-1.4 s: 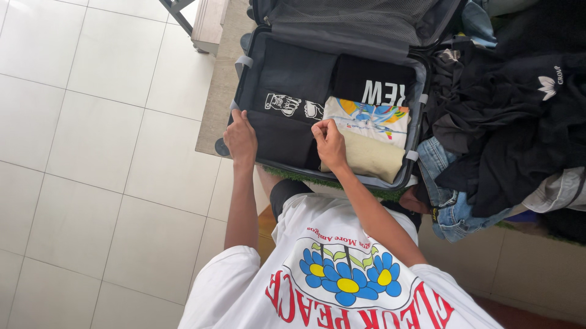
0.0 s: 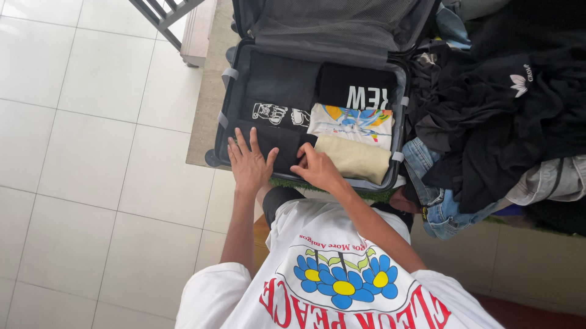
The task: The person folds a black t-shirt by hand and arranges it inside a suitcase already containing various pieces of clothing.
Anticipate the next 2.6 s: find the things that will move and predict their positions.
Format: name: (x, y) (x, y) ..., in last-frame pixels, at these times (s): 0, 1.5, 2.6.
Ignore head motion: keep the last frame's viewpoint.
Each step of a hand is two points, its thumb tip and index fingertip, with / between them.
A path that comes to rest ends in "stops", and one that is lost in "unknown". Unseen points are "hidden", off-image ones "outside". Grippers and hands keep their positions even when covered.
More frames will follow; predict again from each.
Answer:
left hand: (276, 148)/(250, 127) (288, 154)/(268, 123) (379, 162)/(377, 131)
right hand: (293, 166)/(302, 154) (292, 171)/(292, 143) (381, 162)/(383, 143)

